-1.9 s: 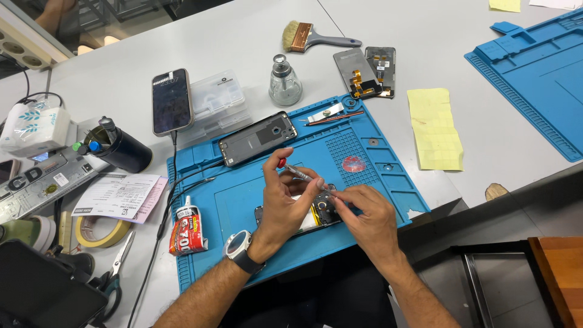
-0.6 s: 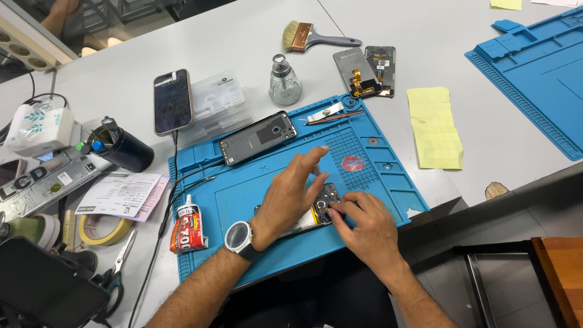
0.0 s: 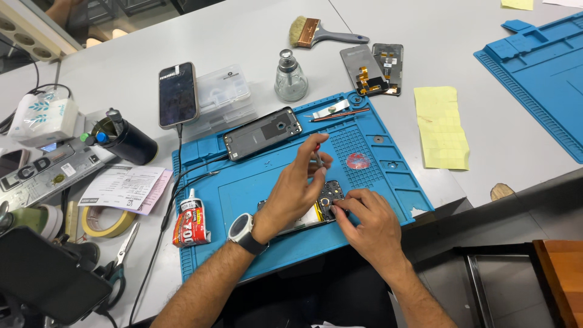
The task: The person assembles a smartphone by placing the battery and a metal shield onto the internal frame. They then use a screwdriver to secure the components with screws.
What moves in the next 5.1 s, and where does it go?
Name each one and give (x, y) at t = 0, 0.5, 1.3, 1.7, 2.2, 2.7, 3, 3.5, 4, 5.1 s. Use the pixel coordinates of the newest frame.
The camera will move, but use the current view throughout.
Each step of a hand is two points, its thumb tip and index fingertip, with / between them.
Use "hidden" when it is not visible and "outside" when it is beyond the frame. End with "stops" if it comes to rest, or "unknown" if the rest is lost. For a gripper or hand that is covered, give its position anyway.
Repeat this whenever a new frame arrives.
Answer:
silver precision screwdriver with red cap: (319, 161) (325, 165) (259, 135) (262, 135) (296, 185) (297, 185) (303, 190) (329, 199) (324, 197) (252, 146)
left hand: (324, 171)/(325, 133) (331, 175)/(334, 136) (268, 143)/(250, 106) (273, 143)/(256, 106) (317, 197)/(284, 154) (316, 197)/(286, 156) (319, 202)/(297, 162) (331, 211)/(343, 176) (330, 206)/(338, 173) (263, 152)/(244, 116)

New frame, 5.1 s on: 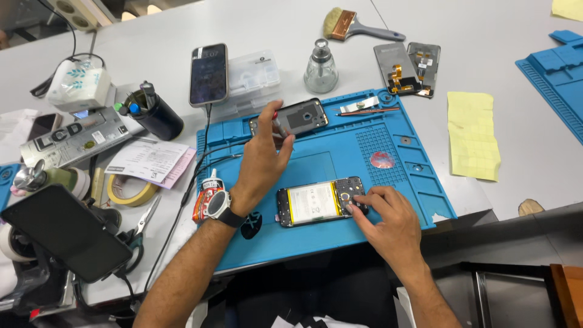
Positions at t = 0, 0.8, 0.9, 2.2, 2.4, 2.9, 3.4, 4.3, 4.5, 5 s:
silver precision screwdriver with red cap: (281, 130) (326, 156) (329, 157) (361, 173) (360, 171) (362, 173) (306, 133) (339, 156) (340, 159) (348, 170)
left hand: (290, 137)/(277, 99) (340, 169)/(316, 124) (341, 169)/(319, 127) (365, 180)/(380, 152) (363, 179)/(379, 147) (360, 179)/(385, 147) (311, 144)/(314, 106) (354, 170)/(332, 127) (356, 174)/(334, 129) (362, 183)/(345, 138)
right hand: (352, 205)/(358, 202) (370, 198)/(365, 192) (370, 197)/(365, 191) (365, 200)/(360, 190) (365, 199)/(361, 190) (363, 199)/(360, 191) (362, 201)/(358, 191) (363, 197)/(363, 181) (365, 196)/(363, 191) (367, 197)/(366, 193)

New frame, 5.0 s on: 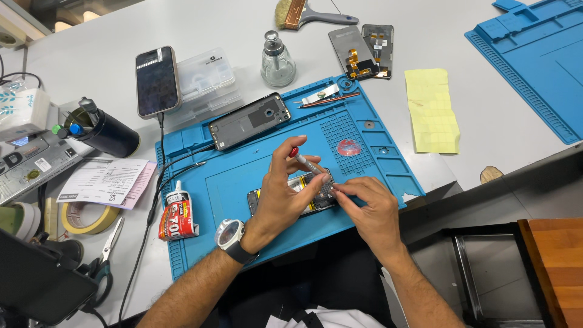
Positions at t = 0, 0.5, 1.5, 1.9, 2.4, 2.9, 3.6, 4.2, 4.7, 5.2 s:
silver precision screwdriver with red cap: (311, 168) (318, 180) (345, 180) (336, 174) (341, 181) (222, 136) (244, 143) (297, 160) (292, 149) (294, 148)
left hand: (327, 178)/(303, 136) (335, 184)/(318, 156) (351, 185)/(359, 157) (336, 177)/(351, 150) (342, 179)/(350, 154) (228, 135)/(210, 107) (249, 141)/(224, 111) (305, 159)/(285, 124) (296, 146)/(275, 120) (294, 142)/(275, 119)
right hand: (336, 191)/(334, 188) (334, 190)/(336, 189) (342, 191)/(348, 167) (337, 182)/(337, 178) (332, 181)/(341, 184) (347, 182)/(339, 189) (343, 185)/(338, 172) (324, 196)/(323, 188) (357, 171)/(351, 169) (353, 174)/(348, 170)

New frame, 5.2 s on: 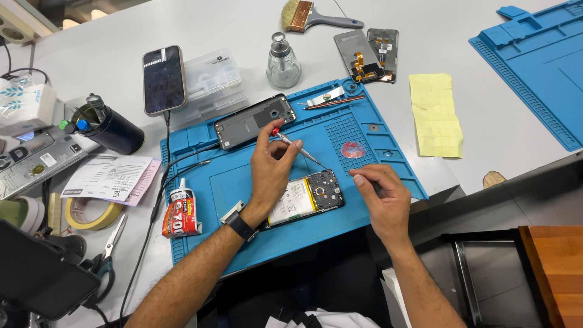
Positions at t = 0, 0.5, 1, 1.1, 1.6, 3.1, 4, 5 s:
silver precision screwdriver with red cap: (299, 149) (298, 149) (299, 149) (299, 149) hidden (324, 155) (336, 172) (334, 173)
left hand: (299, 143)/(280, 119) (298, 142)/(278, 120) (299, 143)/(279, 120) (300, 144)/(279, 120) (339, 168)/(355, 143) (333, 163)/(326, 122) (347, 177)/(333, 146) (343, 178)/(347, 148)
right hand: (357, 176)/(352, 172) (355, 176)/(352, 171) (355, 176)/(351, 171) (355, 176)/(351, 171) (353, 176)/(350, 171) (343, 181)/(349, 173) (342, 183)/(351, 180) (362, 174)/(354, 158)

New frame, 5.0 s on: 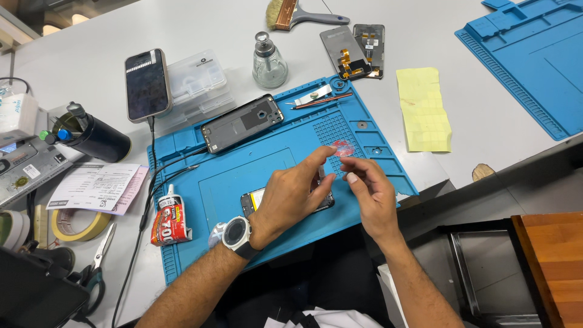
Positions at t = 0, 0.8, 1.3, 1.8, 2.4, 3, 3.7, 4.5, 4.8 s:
silver precision screwdriver with red cap: (322, 172) (324, 172) (334, 179) (314, 176) (225, 139) (284, 157) (225, 134) (289, 163) (299, 171)
left hand: (330, 177)/(333, 147) (326, 173)/(340, 145) (335, 176)/(347, 153) (324, 181)/(327, 150) (231, 138)/(212, 110) (300, 160)/(273, 123) (237, 135)/(220, 110) (305, 167)/(282, 136) (313, 174)/(294, 143)
right hand: (350, 173)/(342, 157) (329, 181)/(330, 160) (322, 177)/(330, 179) (333, 188)/(330, 163) (335, 188)/(331, 184) (328, 196)/(325, 187) (328, 197)/(324, 189) (337, 193)/(329, 183) (341, 191)/(331, 180)

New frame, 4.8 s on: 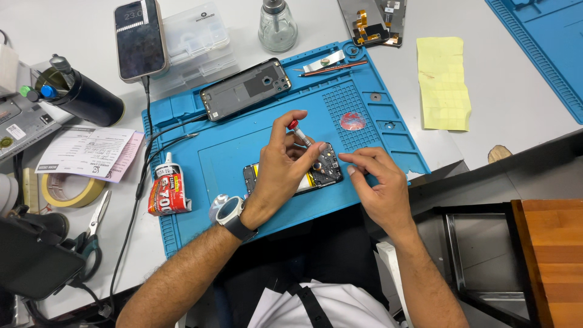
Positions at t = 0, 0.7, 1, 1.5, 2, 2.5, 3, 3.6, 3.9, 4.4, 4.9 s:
silver precision screwdriver with red cap: (308, 143) (312, 148) (330, 160) (345, 168) (342, 167) (346, 161) (335, 156) (334, 164) (336, 165) (336, 172) (332, 168)
left hand: (323, 147)/(303, 112) (328, 151)/(311, 116) (341, 165)/(341, 135) (345, 174)/(371, 139) (339, 174)/(365, 142) (345, 171)/(365, 135) (345, 170)/(343, 126) (342, 174)/(336, 136) (344, 175)/(339, 140) (345, 177)/(342, 155) (344, 176)/(331, 149)
right hand: (350, 166)/(341, 154) (343, 173)/(337, 162) (343, 178)/(337, 171) (349, 176)/(344, 174) (349, 172)/(349, 161) (350, 172)/(345, 161) (340, 179)/(339, 174) (342, 174)/(353, 173) stops

